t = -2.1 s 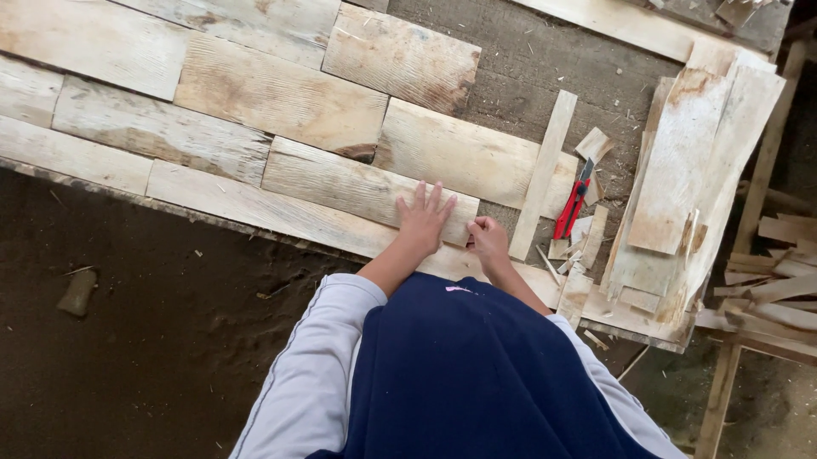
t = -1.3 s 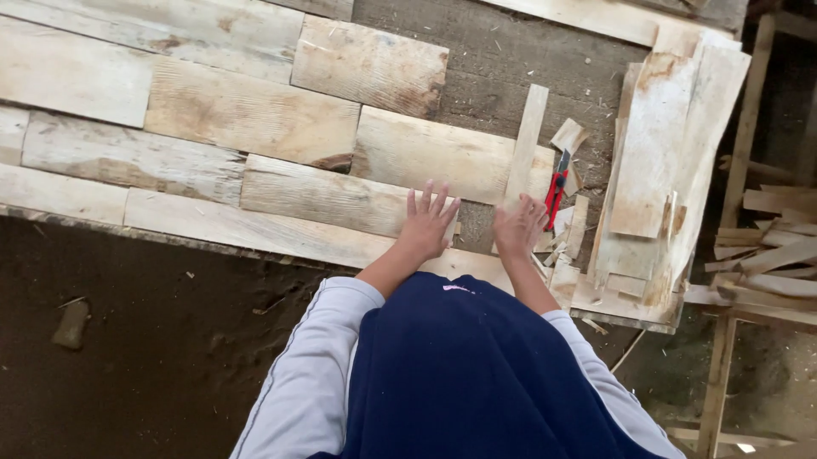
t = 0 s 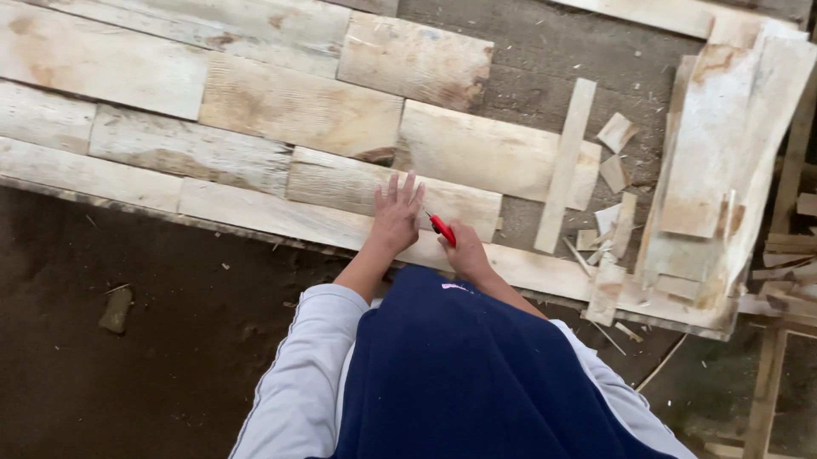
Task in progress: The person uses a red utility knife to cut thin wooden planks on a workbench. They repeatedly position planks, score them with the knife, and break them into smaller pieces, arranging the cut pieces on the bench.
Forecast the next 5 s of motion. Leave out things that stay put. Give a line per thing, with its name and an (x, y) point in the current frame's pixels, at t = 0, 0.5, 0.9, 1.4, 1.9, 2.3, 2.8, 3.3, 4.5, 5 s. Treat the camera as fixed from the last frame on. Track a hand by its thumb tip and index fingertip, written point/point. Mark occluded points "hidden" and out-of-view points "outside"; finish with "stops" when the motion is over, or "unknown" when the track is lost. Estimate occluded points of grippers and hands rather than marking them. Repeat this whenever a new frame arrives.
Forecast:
red utility knife: (442, 228) (433, 223) (431, 199) (404, 189) (403, 190) (408, 192) (457, 201) (470, 204) (397, 194) (394, 198)
left hand: (415, 221)/(422, 187) (400, 224)/(406, 191) (400, 224)/(405, 189) (399, 222)/(396, 179) (392, 216)/(387, 174) (390, 218)/(387, 175) (390, 218)/(384, 177) (391, 218)/(384, 177) (379, 213)/(378, 175) (370, 214)/(370, 178)
right hand: (435, 237)/(446, 231) (424, 230)/(438, 229) (425, 206)/(435, 195) (403, 201)/(408, 187) (403, 205)/(411, 188) (402, 212)/(412, 185) (456, 216)/(463, 208) (464, 214)/(474, 208) (389, 208)/(399, 186) (390, 209)/(399, 188)

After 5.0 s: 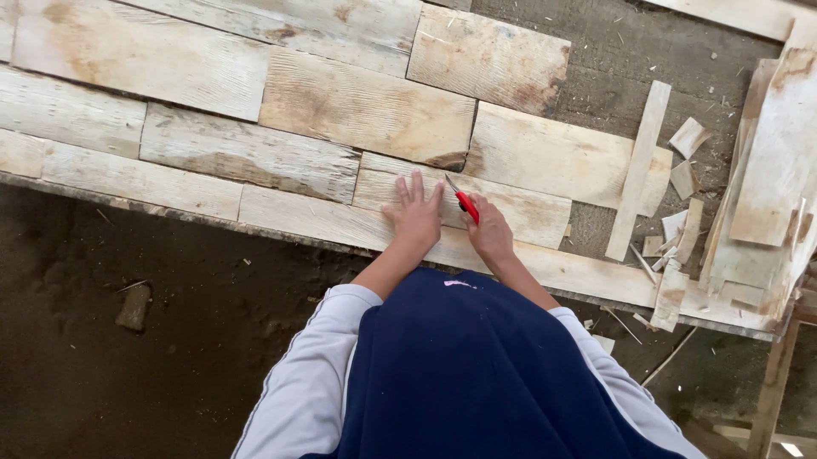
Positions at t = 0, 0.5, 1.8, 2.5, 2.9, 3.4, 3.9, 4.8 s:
red utility knife: (466, 205) (461, 209) (470, 204) (492, 208) (533, 210) (542, 211) (557, 214) (755, 230)
left hand: (441, 222)/(441, 185) (442, 222)/(438, 185) (444, 223)/(438, 183) (442, 228)/(451, 185) (456, 223)/(453, 188) (462, 223)/(454, 186) (463, 223)/(458, 184) (689, 262)/(698, 244)
right hand: (461, 217)/(470, 195) (460, 222)/(467, 196) (470, 218)/(472, 207) (487, 226)/(499, 201) (532, 227)/(538, 216) (535, 226)/(548, 216) (550, 231)/(562, 224) (741, 240)/(771, 231)

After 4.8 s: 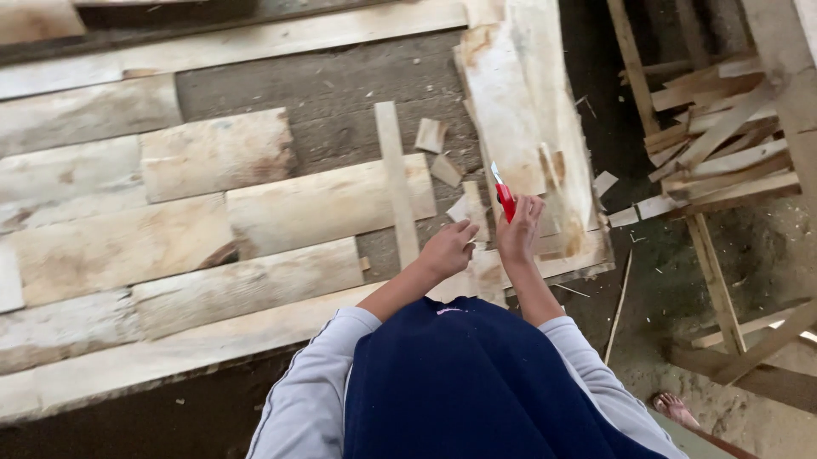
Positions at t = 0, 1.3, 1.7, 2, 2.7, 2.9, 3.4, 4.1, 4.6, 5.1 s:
red utility knife: (504, 199) (551, 188) (550, 186) (580, 188) (492, 204) (451, 211) (459, 192) (444, 171) (443, 164) (449, 139)
narrow wooden guide strip: (397, 185) (397, 185) (397, 185) (397, 185) (397, 185) (397, 185) (430, 150) (405, 136) (406, 130) (409, 140)
thin plank with brown-stained end: (502, 115) (463, 131) (472, 126) (465, 120) (438, 152) (395, 161) (355, 187) (354, 138) stops
short brown-streaked wood scrap: hidden (505, 201) (523, 203) (534, 200) stops
left hand: (473, 247)/(477, 227) (451, 197)/(448, 178) (458, 196)/(454, 179) (455, 198)/(451, 180) (417, 176)/(409, 158) (361, 166)/(365, 159) (324, 186)/(327, 180) (330, 107)/(343, 103) (388, 115)/(382, 88) (408, 124)/(387, 95)
right hand: (501, 211)/(513, 196) (543, 205)/(558, 199) (528, 198)/(538, 187) (566, 197)/(579, 187) (474, 219)/(481, 211) (428, 227)/(443, 225) (446, 206)/(448, 202) (436, 182)/(434, 167) (435, 177)/(432, 161) (433, 137)/(444, 135)

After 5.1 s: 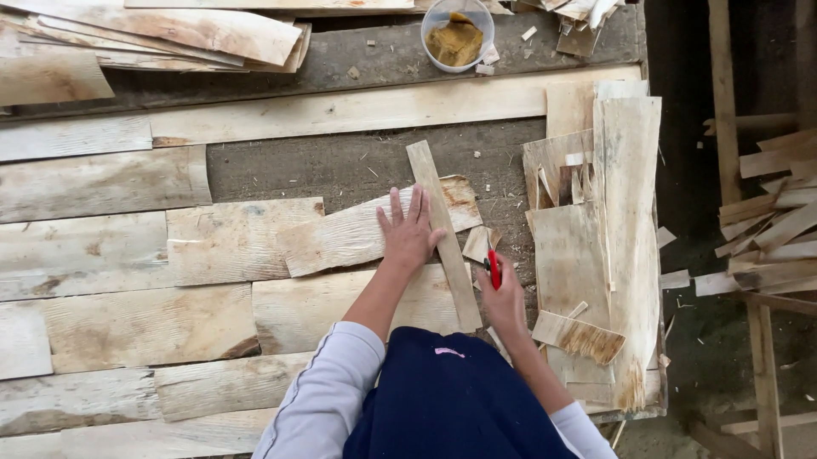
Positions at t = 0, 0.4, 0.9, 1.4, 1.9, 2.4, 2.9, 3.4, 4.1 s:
red utility knife: (493, 268) (493, 212) (453, 214) (491, 211) (453, 209) (451, 221) (451, 214) (450, 206) hidden
left hand: (446, 233)/(425, 195) (442, 248)/(427, 196) stops
right hand: (475, 268)/(486, 256) (482, 212)/(485, 224) (449, 221)/(452, 187) (478, 225)/(497, 187) (452, 221)/(453, 185) (452, 235)/(449, 207) (471, 277)/(464, 243) (450, 216)/(448, 182) (463, 263)/(455, 231)

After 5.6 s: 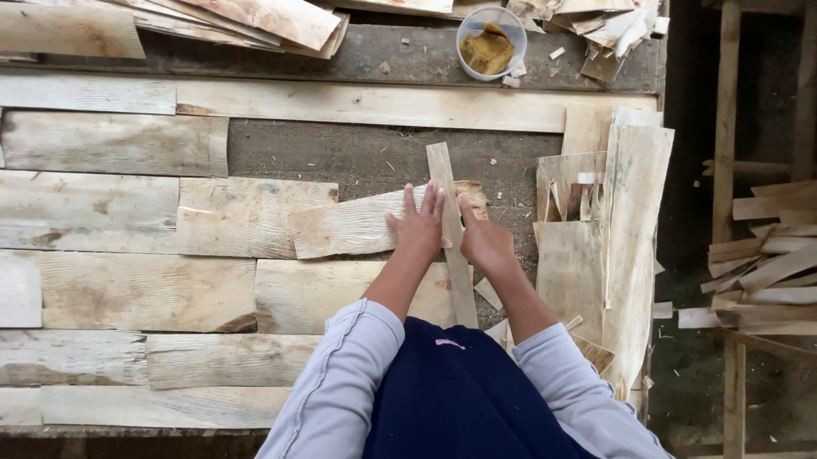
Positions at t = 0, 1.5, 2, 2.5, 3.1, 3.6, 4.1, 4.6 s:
red utility knife: hidden hidden hidden hidden (468, 258) (481, 252) (513, 255) (444, 263)
narrow wooden guide strip: (453, 235) (452, 232) (452, 237) (452, 231) (454, 238) (460, 209) (508, 221) (439, 247)
thin plank with brown-stained end: (387, 222) (388, 221) (388, 223) (376, 224) (375, 224) (371, 230) (392, 202) (414, 209)
left hand: (446, 242)/(441, 194) (446, 244)/(441, 195) (447, 244)/(441, 195) (447, 243)/(441, 195) (445, 243)/(442, 193) (430, 209)/(435, 168) (365, 162)/(354, 139) (370, 236)/(361, 233)
right hand: (465, 233)/(460, 202) (463, 217)/(462, 182) (472, 250)/(463, 213) (478, 278)/(469, 240) (452, 274)/(470, 260) (464, 274)/(482, 265) (481, 269)/(496, 262) (428, 282)/(446, 261)

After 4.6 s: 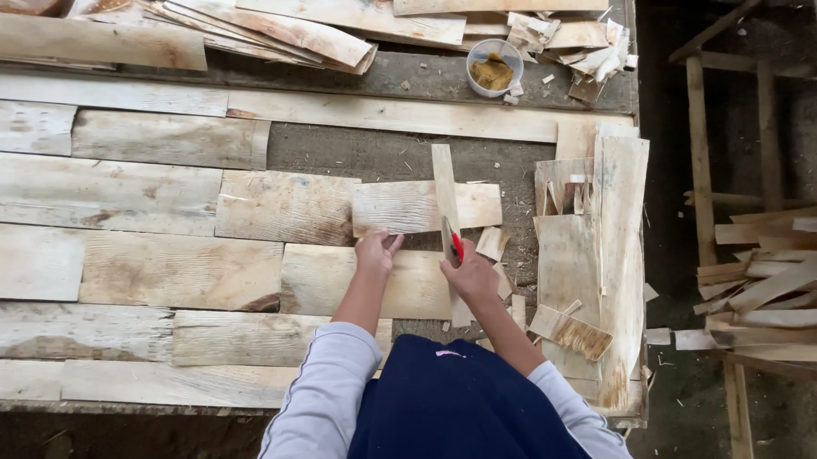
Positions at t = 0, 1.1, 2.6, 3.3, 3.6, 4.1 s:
red utility knife: (456, 246) (450, 247) (476, 230) (465, 238) (485, 230) (463, 229)
left hand: (386, 230)/(377, 230) (438, 215)/(443, 200) (444, 240)/(443, 196) stops
right hand: (441, 262)/(457, 247) (448, 258)/(464, 229) (464, 240)/(477, 237) (451, 248)/(461, 246) (467, 237)/(477, 240) (444, 246)/(463, 236)

